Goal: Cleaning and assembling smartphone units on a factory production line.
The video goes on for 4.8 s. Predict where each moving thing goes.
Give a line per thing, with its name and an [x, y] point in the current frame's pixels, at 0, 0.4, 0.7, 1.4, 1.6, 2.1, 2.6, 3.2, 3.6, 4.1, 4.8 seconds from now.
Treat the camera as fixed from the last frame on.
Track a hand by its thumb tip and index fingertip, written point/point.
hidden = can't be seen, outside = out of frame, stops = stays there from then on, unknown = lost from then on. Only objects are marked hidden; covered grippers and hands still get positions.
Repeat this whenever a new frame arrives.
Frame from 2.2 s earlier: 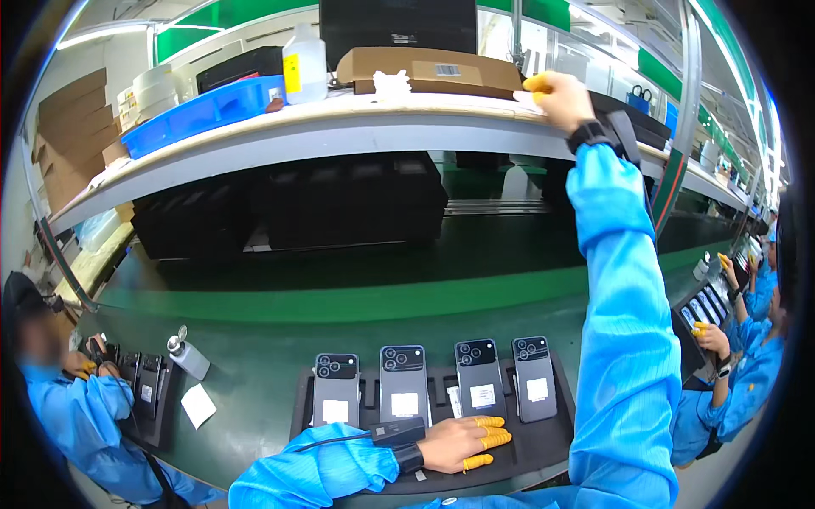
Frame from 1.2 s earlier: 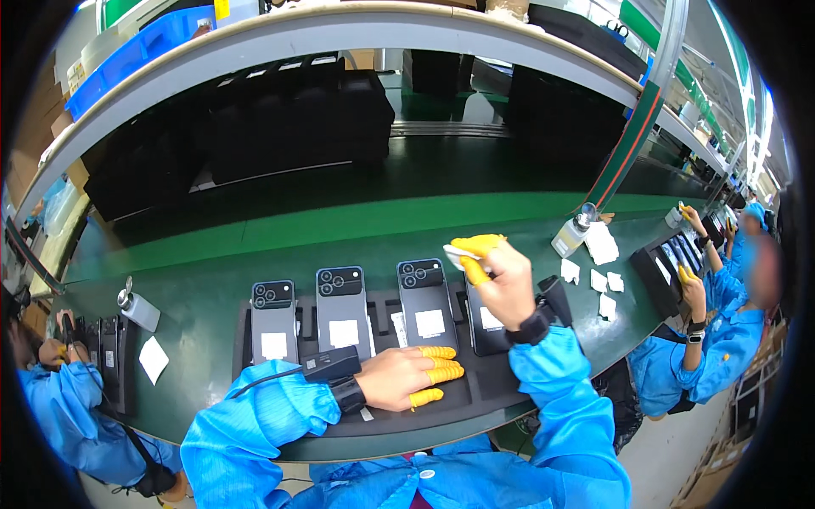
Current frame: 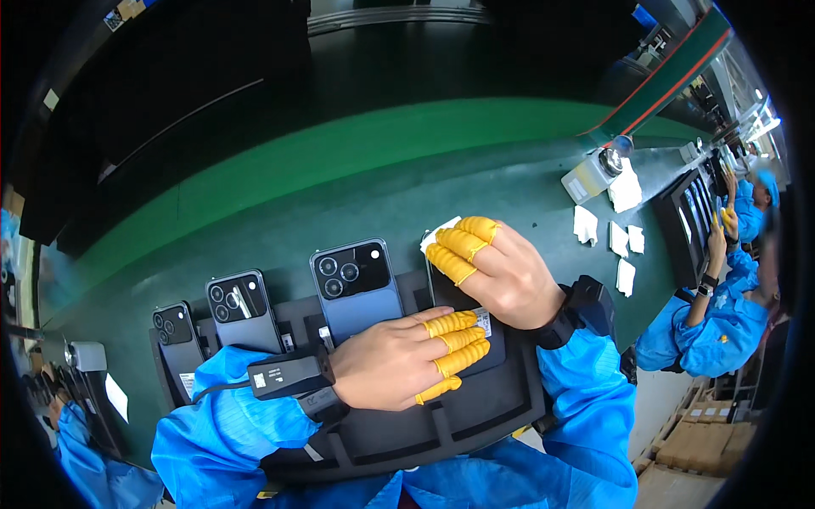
small white cleaning wipe: [437, 237] [446, 244] [446, 248] [477, 273] [460, 252] [471, 269] [457, 246] [438, 254] [460, 279] [437, 270] [468, 250]
right hand: [460, 278]/[439, 252] [469, 288]/[448, 257] [473, 296]/[454, 265] [506, 301]/[483, 272] [492, 290]/[470, 258] [498, 300]/[482, 272] [482, 291]/[472, 275] [469, 313]/[451, 284] [487, 317]/[475, 292] [463, 299]/[453, 279] [498, 281]/[477, 256]

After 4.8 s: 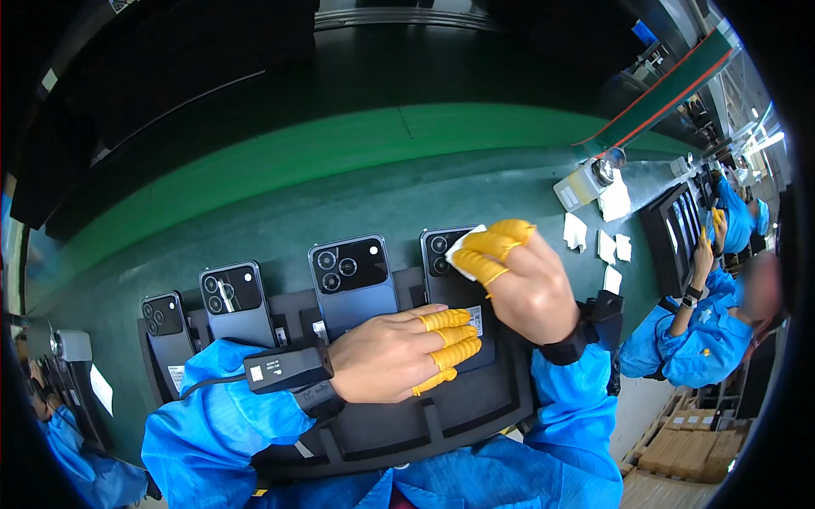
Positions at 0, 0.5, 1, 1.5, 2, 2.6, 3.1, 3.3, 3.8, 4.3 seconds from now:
small white cleaning wipe: [461, 251] [490, 233] [496, 233] [456, 259] [459, 262] [481, 256] [511, 226] [471, 234] [500, 236] [481, 282]
right hand: [488, 282]/[469, 257] [514, 254]/[504, 235] [510, 264]/[503, 243] [475, 290]/[468, 272] [480, 293]/[474, 273] [503, 283]/[491, 260] [530, 250]/[525, 233] [494, 256]/[486, 235] [526, 264]/[517, 250] [505, 300]/[498, 291]

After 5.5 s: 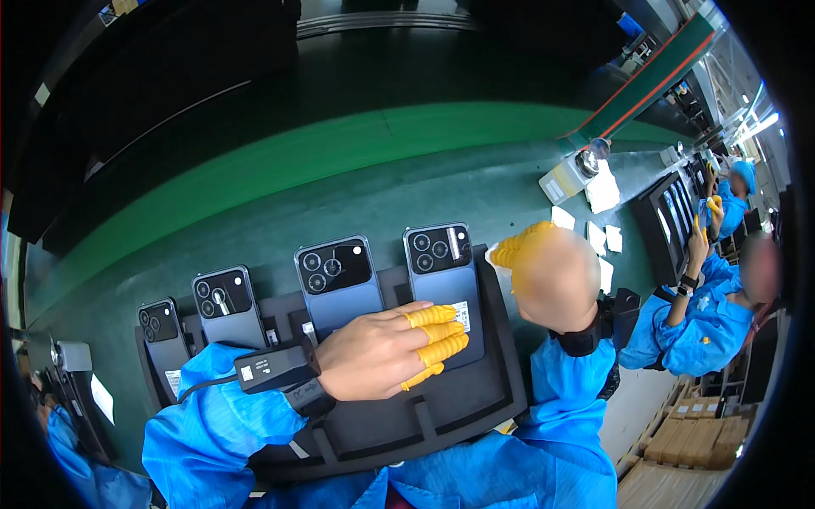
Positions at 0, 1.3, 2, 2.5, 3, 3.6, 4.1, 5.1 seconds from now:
small white cleaning wipe: [494, 256] [376, 273] [354, 258] [339, 312] [351, 264] [362, 279] [355, 293] [380, 287]
left hand: [435, 370]/[465, 340] [340, 402]/[390, 369] [341, 399]/[395, 368] [343, 401]/[394, 369] [348, 399]/[394, 367] stops
right hand: [525, 285]/[530, 279] [400, 299]/[383, 283] [389, 274]/[370, 264] [384, 315]/[368, 309] [388, 281]/[368, 274] [401, 296]/[373, 289] [397, 298]/[379, 293] [414, 298]/[401, 295]

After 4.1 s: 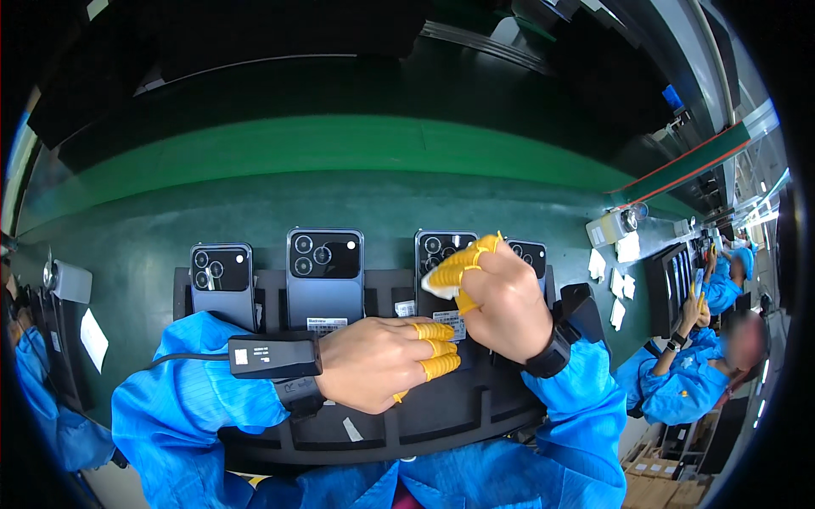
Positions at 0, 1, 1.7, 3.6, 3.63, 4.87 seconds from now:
small white cleaning wipe: [436, 285] [460, 284] [468, 267] [450, 250] stops
right hand: [473, 297]/[462, 289] [487, 300]/[481, 294] [494, 289]/[486, 277] [476, 267]/[463, 251] [474, 268]/[461, 253] [472, 277]/[460, 263]

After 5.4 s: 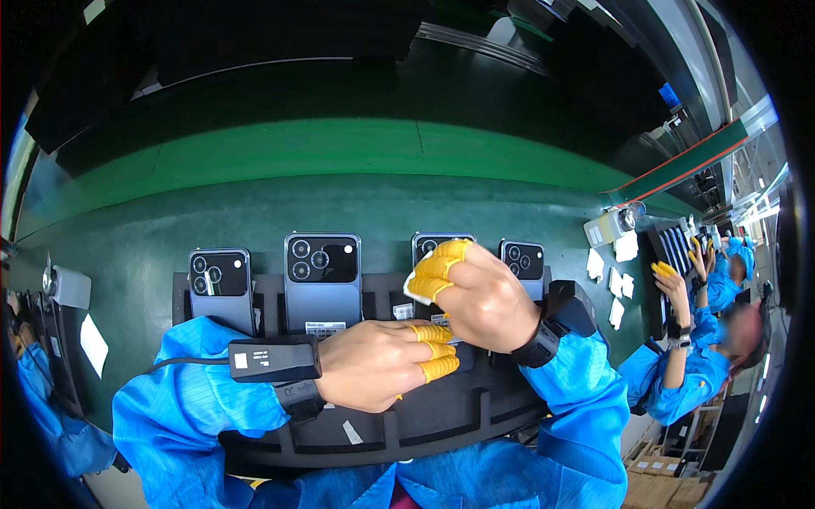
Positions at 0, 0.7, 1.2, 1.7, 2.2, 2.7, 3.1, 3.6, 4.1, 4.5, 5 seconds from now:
small white cleaning wipe: [415, 286] [441, 265] [484, 270] [469, 254] [447, 271] [455, 228] [455, 238] [470, 253] [478, 250] [466, 253] [477, 249]
right hand: [444, 304]/[426, 287] [451, 287]/[450, 269] [504, 295]/[491, 277] [483, 284]/[476, 263] [467, 287]/[466, 281] [469, 268]/[461, 249] [480, 264]/[463, 245] [488, 281]/[480, 265] [499, 275]/[490, 260] [491, 279]/[480, 261] [499, 270]/[487, 248]

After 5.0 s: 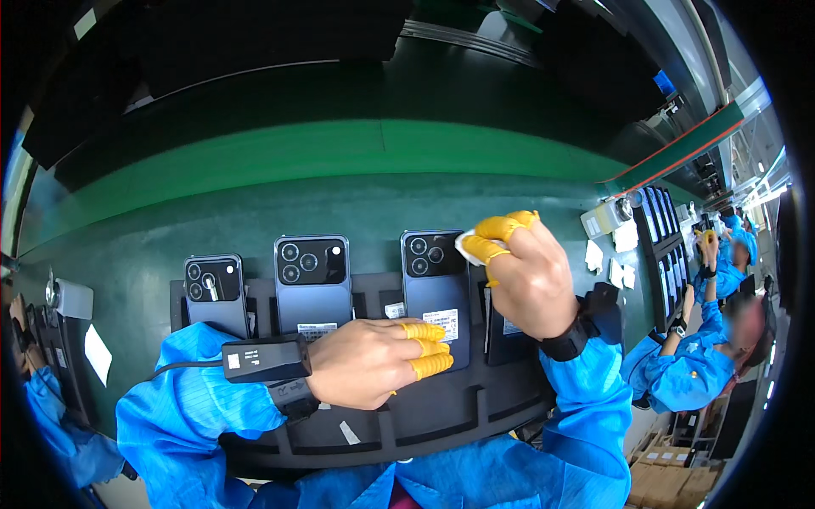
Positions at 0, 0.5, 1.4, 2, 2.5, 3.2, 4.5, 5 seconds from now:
small white cleaning wipe: [466, 247] [505, 240] [481, 266] [500, 254] [365, 233] [387, 237] [388, 259] [372, 238]
left hand: [395, 377]/[448, 360] [398, 378]/[451, 360] [396, 378]/[449, 358] [476, 354]/[497, 335] [382, 379]/[428, 344] [383, 381]/[436, 345] [386, 378]/[425, 346] [387, 376]/[432, 343]
right hand: [489, 267]/[476, 245] [518, 271]/[505, 242] [493, 309]/[485, 291] [527, 290]/[513, 261] [394, 266]/[373, 248] [411, 273]/[395, 255] [418, 281]/[404, 272] [403, 264]/[386, 248]

